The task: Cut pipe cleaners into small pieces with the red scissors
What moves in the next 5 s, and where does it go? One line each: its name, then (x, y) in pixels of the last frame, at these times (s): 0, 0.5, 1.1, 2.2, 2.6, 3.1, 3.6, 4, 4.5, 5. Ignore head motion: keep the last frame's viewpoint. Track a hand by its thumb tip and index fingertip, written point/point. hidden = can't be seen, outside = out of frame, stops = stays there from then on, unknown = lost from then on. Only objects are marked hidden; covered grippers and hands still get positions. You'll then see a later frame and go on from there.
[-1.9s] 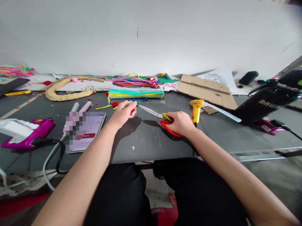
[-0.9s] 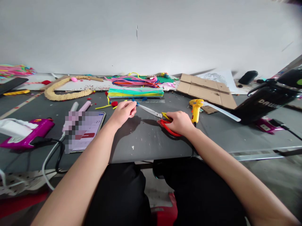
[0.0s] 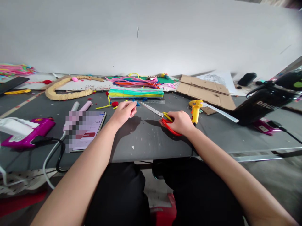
red and yellow scissors: (162, 115) (162, 115) (161, 116) (162, 102) (165, 102) (169, 100) (168, 100) (167, 100) (166, 100) (161, 113)
blue pipe cleaner: (135, 102) (134, 102) (133, 104) (153, 112) (154, 114) (156, 113) (156, 114) (156, 115) (156, 114) (137, 104)
left hand: (137, 102)/(133, 112) (137, 102)/(132, 112) (136, 104)/(130, 109) (155, 110)/(149, 118) (157, 111)/(151, 119) (156, 114)/(155, 115) (156, 116)/(154, 114) (156, 115)/(154, 116) (157, 115)/(154, 116) (136, 105)/(135, 106)
right hand: (161, 121)/(171, 124) (161, 122)/(171, 124) (161, 122)/(169, 123) (157, 117)/(160, 114) (157, 115)/(160, 112) (159, 113)/(164, 111) (158, 114)/(163, 112) (158, 115)/(163, 112) (157, 114)/(162, 113) (161, 120)/(171, 120)

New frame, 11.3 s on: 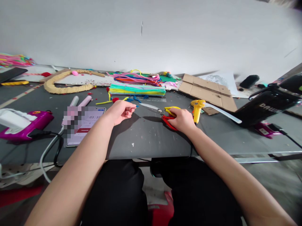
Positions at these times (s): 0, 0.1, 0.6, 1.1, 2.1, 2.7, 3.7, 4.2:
blue pipe cleaner: (137, 106) (137, 106) (137, 102) (139, 102) (141, 101) (142, 101) (138, 104) (140, 105)
left hand: (137, 107)/(133, 108) (137, 106)/(134, 108) (138, 104)/(136, 106) (137, 104)/(137, 105) (139, 100)/(139, 103) (139, 101)/(140, 103) (137, 104)/(134, 105) (140, 107)/(137, 107)
right hand: (166, 118)/(170, 118) (165, 117)/(170, 118) (167, 120)/(171, 120) (167, 120)/(173, 121) (166, 120)/(176, 121) stops

